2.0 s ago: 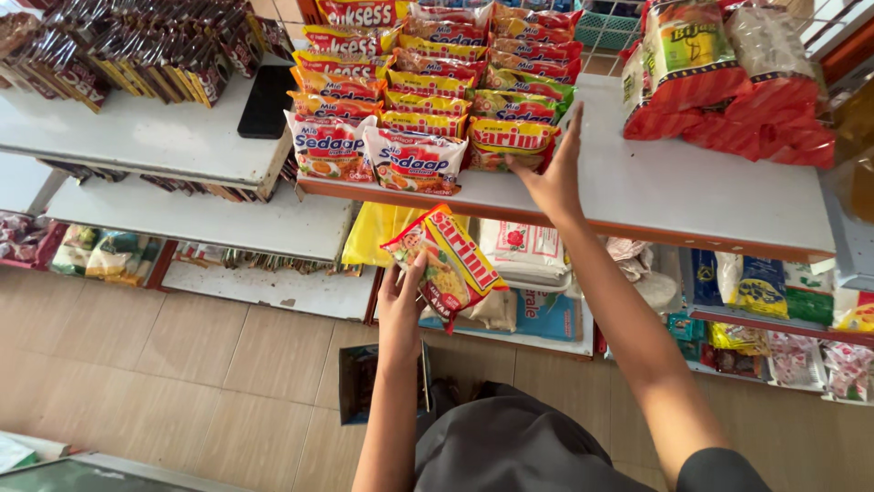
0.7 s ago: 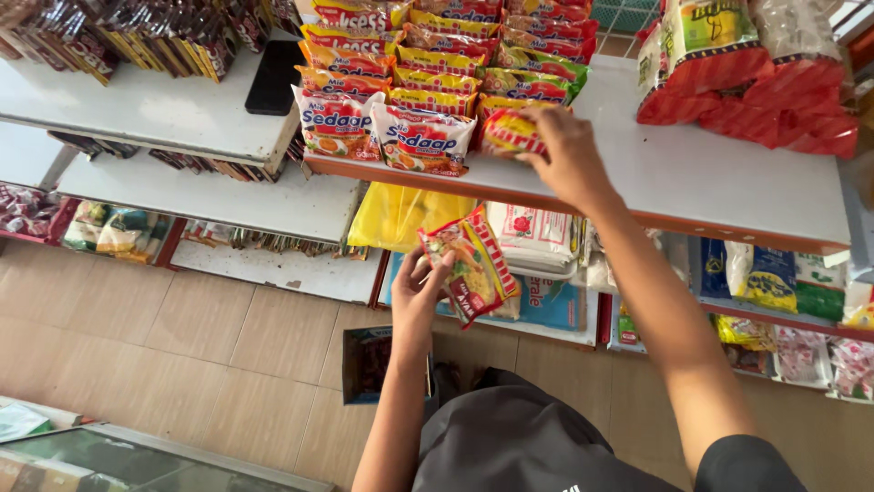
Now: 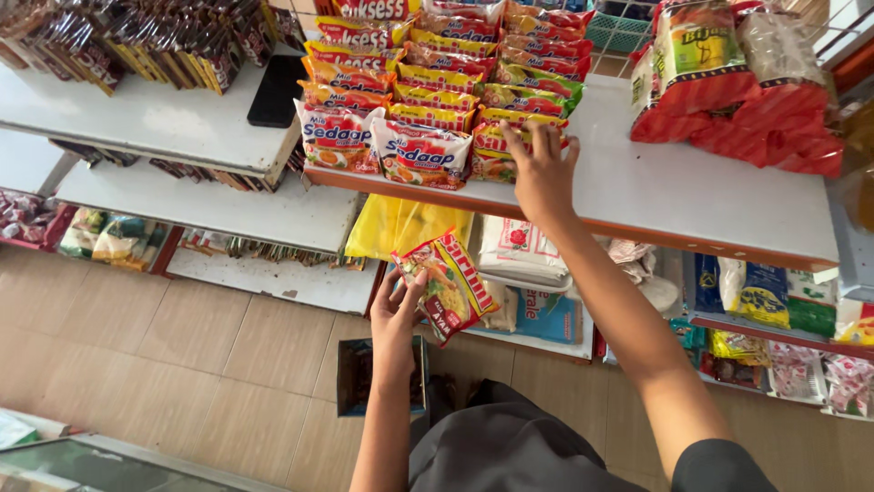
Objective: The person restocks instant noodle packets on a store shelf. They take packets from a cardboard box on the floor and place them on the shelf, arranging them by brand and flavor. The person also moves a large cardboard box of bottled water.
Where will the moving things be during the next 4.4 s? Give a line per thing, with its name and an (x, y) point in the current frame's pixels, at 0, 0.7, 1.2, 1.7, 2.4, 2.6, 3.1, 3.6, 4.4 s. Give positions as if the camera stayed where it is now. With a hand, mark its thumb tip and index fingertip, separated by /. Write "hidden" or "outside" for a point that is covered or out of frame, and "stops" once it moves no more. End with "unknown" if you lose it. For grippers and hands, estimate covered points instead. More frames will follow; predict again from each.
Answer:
yellow and red Sarimi noodle packet: (503, 150) (507, 154) (504, 153) (521, 144) stops
yellow and red Sarimi noodle packet: (447, 284) (465, 287) (472, 286) (462, 274) (528, 179) (513, 176) (515, 171) (518, 173) (523, 175)
left hand: (421, 279)/(415, 265) (437, 281)/(435, 268) (444, 279)/(440, 266) (435, 271)/(431, 258) (460, 251)/(450, 222) (471, 230)/(459, 199) (496, 194)/(482, 151) (494, 201)/(466, 152) (516, 209)/(518, 146)
right hand: (515, 165)/(505, 125) (508, 171)/(520, 122) (512, 163)/(513, 121) (502, 199)/(512, 152) (534, 209)/(547, 164) (518, 192)/(517, 149) (521, 181)/(527, 147) (514, 189)/(582, 136) (582, 155)/(596, 134)

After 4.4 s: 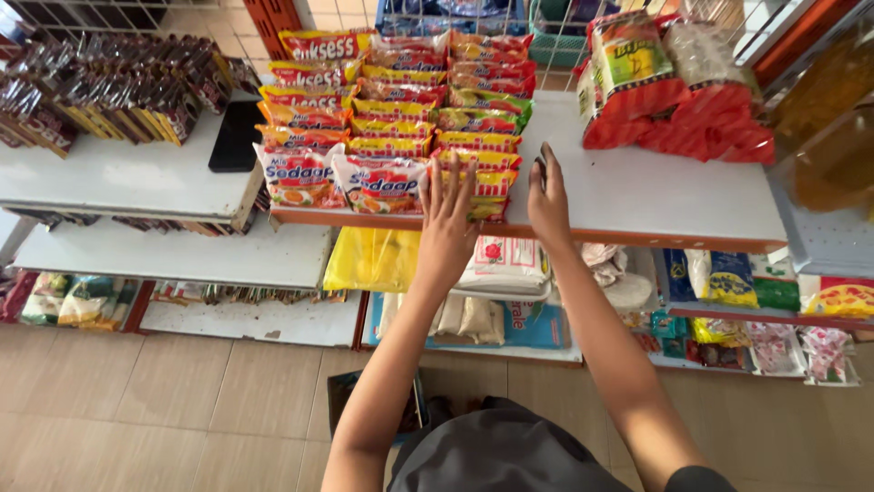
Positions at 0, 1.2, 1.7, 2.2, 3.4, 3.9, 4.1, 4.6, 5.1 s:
blue AQUA cardboard box: (374, 405) (374, 405) (374, 405) (374, 405) (374, 405) (356, 410) (343, 408) (326, 456) outside
left hand: (476, 224)/(469, 165) (483, 218)/(480, 154) (486, 220)/(476, 164) (466, 229)/(444, 185) (391, 483)/(362, 463) (390, 484)/(362, 476) (394, 489)/(366, 485) outside outside
right hand: (534, 166)/(546, 144) (570, 77)/(542, 68) (510, 210)/(522, 178) (485, 245)/(506, 201) (415, 422)/(392, 410) (398, 407)/(395, 409) (382, 416)/(374, 422) (359, 469)/(350, 460) (261, 490)/(253, 469)

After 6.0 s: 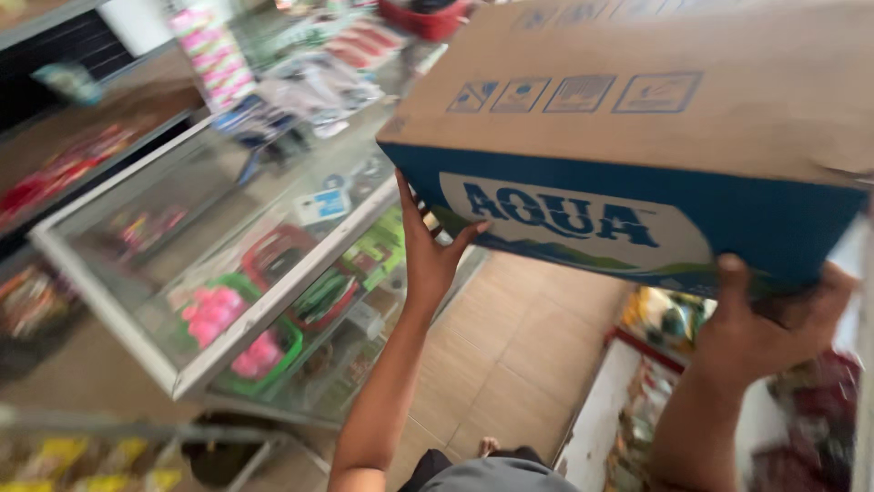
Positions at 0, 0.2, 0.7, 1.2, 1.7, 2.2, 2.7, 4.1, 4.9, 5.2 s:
blue AQUA cardboard box: (628, 150) (496, 113) (88, 137) (36, 146) outside (5, 115) (42, 130) (223, 56) (206, 50) (204, 49)
left hand: (487, 225)/(396, 169) (395, 203)/(272, 170) (67, 284)/outside (89, 315)/outside (115, 273)/(86, 282) (111, 246)/(40, 272) (112, 235)/(11, 271) (193, 137)/(55, 110) (185, 157)/(106, 135) (207, 162)/(113, 134)
right hand: (729, 261)/(795, 256) (648, 175)/(689, 157) (285, 125)/(302, 102) (235, 149)/(245, 132) (228, 115)/(233, 114) (258, 113)/(252, 107) (267, 114)/(252, 105) (313, 128)/(283, 127) (298, 120)/(306, 121) (291, 103)/(287, 103)

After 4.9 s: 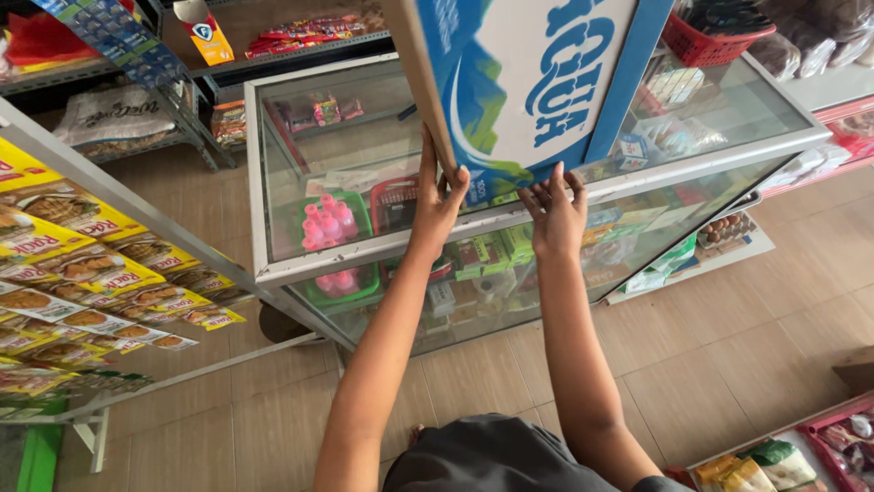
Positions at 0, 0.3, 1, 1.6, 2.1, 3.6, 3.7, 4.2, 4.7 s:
blue AQUA cardboard box: (526, 85) (524, 83) (517, 81) (482, 76) (466, 70) (479, 90) (542, 116) (730, 239) (812, 380)
left hand: (473, 172)/(423, 124) (482, 182)/(425, 123) (466, 169)/(418, 110) (441, 173)/(390, 109) (412, 165)/(372, 111) (437, 177)/(394, 129) (481, 192)/(445, 138) (677, 293)/(682, 239) (659, 392)/(669, 364)
right hand: (561, 173)/(562, 174) (566, 157)/(558, 154) (554, 149)/(552, 130) (525, 133)/(520, 118) (511, 121)/(513, 98) (559, 110)/(551, 86) (626, 126)/(629, 100) (865, 316)/(860, 294) (818, 449)/(835, 447)

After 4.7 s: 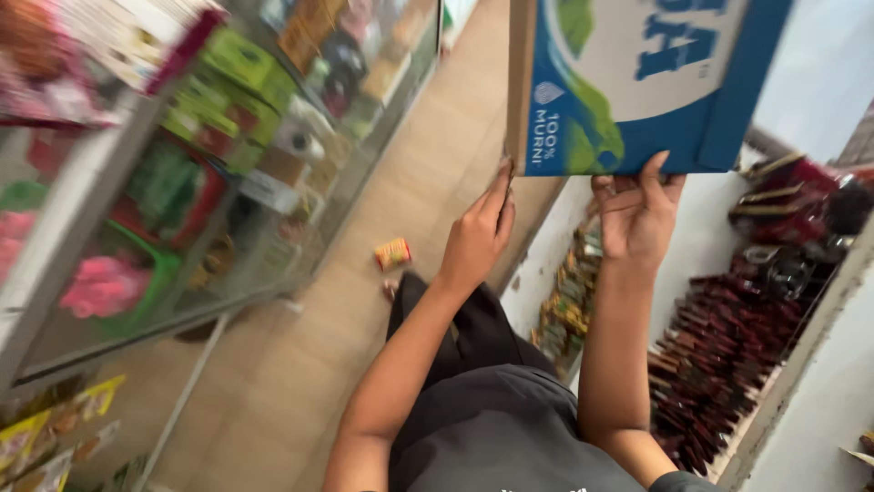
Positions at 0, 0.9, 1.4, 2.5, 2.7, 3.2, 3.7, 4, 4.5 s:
blue AQUA cardboard box: (642, 82) (491, 107) (516, 143) (500, 168) (460, 175) stops
yellow and red Sarimi noodle packet: (393, 253) (393, 253) (393, 253) (393, 253) (393, 253) (451, 226) (459, 201) (471, 194) (460, 202)
left hand: (512, 199)/(506, 161) (490, 188)/(493, 187) (485, 202)/(489, 198) (446, 245)/(449, 221) (435, 249)/(439, 227) (443, 249)/(446, 225) (442, 231)/(435, 210) (437, 195)/(437, 185) (422, 182)/(434, 173)
right hand: (664, 154)/(673, 136) (498, 229)/(520, 188) (520, 238)/(521, 203) (550, 234)/(558, 216) (519, 228)/(532, 215) (446, 236)/(474, 220) (462, 202)/(465, 200) (480, 196)/(480, 191) (473, 190)/(482, 175)

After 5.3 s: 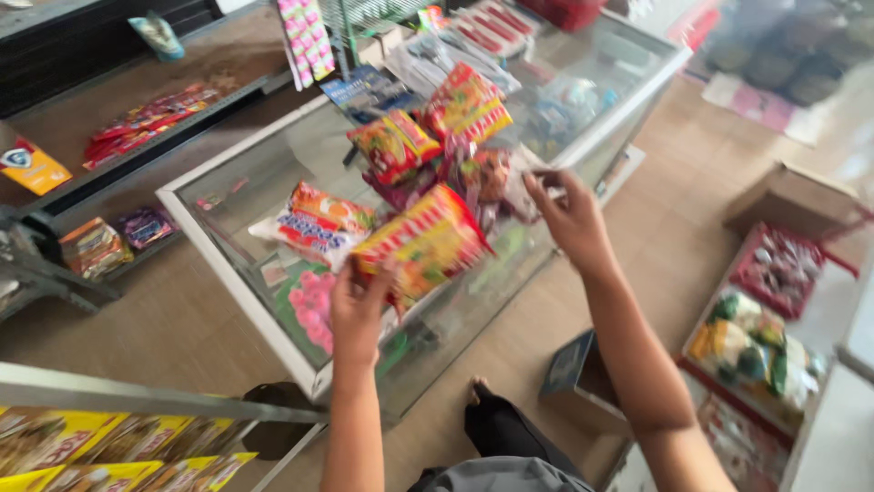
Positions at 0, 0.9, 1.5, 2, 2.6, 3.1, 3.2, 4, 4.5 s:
yellow and red Sarimi noodle packet: (421, 246) (356, 204) (289, 171) (298, 165) (522, 156) outside outside hidden hidden
yellow and red Sarimi noodle packet: (467, 107) (474, 53) (311, 227) (315, 223) (501, 217) (807, 473) outside outside outside
yellow and red Sarimi noodle packet: (395, 145) (395, 145) (395, 145) (345, 137) (704, 187) outside outside outside hidden
left hand: (388, 264)/(384, 256) (325, 220)/(314, 210) (308, 237)/(246, 228) (308, 233)/(241, 223) (495, 222)/(450, 186) (824, 485)/(811, 423) outside outside outside
right hand: (532, 186)/(533, 184) (494, 43)/(488, 11) (325, 143)/(334, 111) (347, 156)/(351, 92) (712, 206)/(796, 155) outside outside outside unknown

